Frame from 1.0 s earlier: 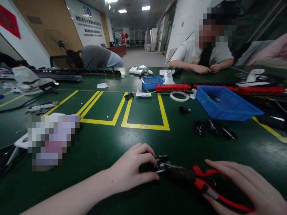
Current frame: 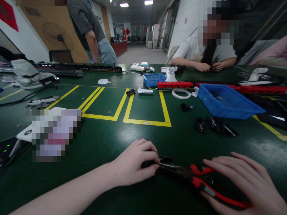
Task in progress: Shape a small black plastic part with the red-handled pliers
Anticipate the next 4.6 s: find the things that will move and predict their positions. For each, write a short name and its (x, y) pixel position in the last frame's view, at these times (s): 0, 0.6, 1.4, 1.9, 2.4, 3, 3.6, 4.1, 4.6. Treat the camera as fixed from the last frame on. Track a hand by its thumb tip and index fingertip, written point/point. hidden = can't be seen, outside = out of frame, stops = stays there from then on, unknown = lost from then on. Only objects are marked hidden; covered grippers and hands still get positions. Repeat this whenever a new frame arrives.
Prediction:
left hand: (157, 166)/(160, 167) (157, 166)/(160, 167) (159, 175)/(161, 164) (161, 179)/(161, 165) (160, 178)/(164, 168) (159, 178)/(165, 170) (160, 178)/(166, 169) (161, 180)/(164, 169) (161, 182)/(162, 171)

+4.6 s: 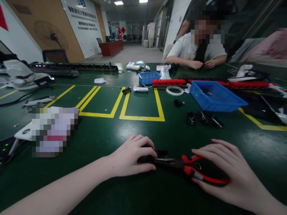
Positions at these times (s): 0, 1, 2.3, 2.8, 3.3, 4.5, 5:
left hand: (154, 169)/(156, 159) (154, 168)/(155, 159) (157, 182)/(160, 173) unknown

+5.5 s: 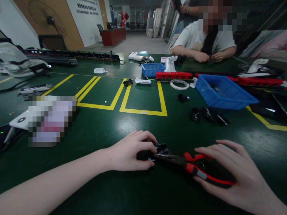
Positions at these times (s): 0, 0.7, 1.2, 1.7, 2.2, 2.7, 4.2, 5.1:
red-handled needle-nose pliers: (193, 165) (195, 168) (195, 168) (196, 167) (194, 168) (199, 168) (195, 168) (195, 168)
left hand: (152, 164)/(156, 156) (152, 164)/(157, 158) (153, 167)/(156, 160) (153, 167)/(157, 158) (154, 169)/(157, 159) (155, 170)/(157, 159) (153, 166)/(157, 158) (153, 166)/(157, 157)
right hand: (198, 169)/(196, 150) (200, 172)/(197, 153) (202, 172)/(198, 153) (202, 169)/(199, 149) (200, 172)/(196, 152) (206, 171)/(201, 151) (201, 171)/(195, 151) (202, 171)/(196, 151)

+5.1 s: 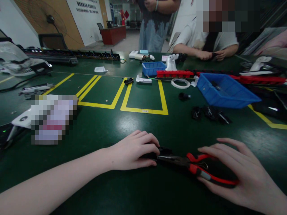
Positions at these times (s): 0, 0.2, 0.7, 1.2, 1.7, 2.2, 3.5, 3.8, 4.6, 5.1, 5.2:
left hand: (155, 164)/(158, 156) (154, 163)/(158, 155) (155, 164)/(158, 156) (154, 163)/(157, 157) (153, 163)/(155, 157) (155, 166)/(158, 156) (153, 163)/(157, 156) (153, 164)/(156, 156) (153, 163)/(155, 156) (153, 158)/(159, 153) (153, 158)/(160, 154)
right hand: (203, 170)/(198, 150) (199, 169)/(195, 151) (200, 171)/(196, 151) (200, 171)/(197, 151) (198, 168)/(195, 149) (199, 168)/(195, 148) (196, 170)/(192, 152) (196, 170)/(192, 151) (198, 172)/(194, 151) (200, 171)/(195, 150) (200, 170)/(195, 150)

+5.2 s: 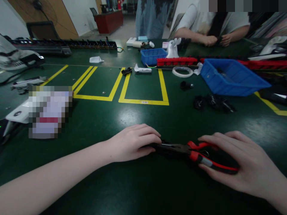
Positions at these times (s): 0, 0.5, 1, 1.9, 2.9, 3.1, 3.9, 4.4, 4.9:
left hand: (153, 149)/(161, 145) (152, 147)/(160, 146) (155, 149)/(156, 149) (157, 152)/(159, 146) (161, 152)/(163, 147) (160, 149)/(158, 148) (160, 152)/(169, 135) (157, 153)/(159, 145) (157, 155)/(158, 146)
right hand: (203, 160)/(198, 140) (202, 161)/(198, 141) (198, 160)/(193, 141) (199, 161)/(194, 140) (197, 160)/(195, 140) (198, 160)/(195, 140) (200, 156)/(197, 139) (196, 158)/(193, 140) (197, 160)/(193, 142)

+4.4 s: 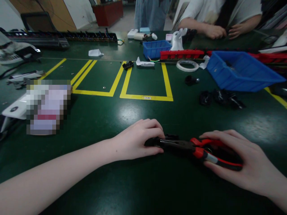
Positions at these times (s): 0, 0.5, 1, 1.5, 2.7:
left hand: (162, 151)/(164, 143) (161, 153)/(162, 144) (160, 151)/(167, 133) (161, 150)/(165, 137) (160, 148)/(168, 138)

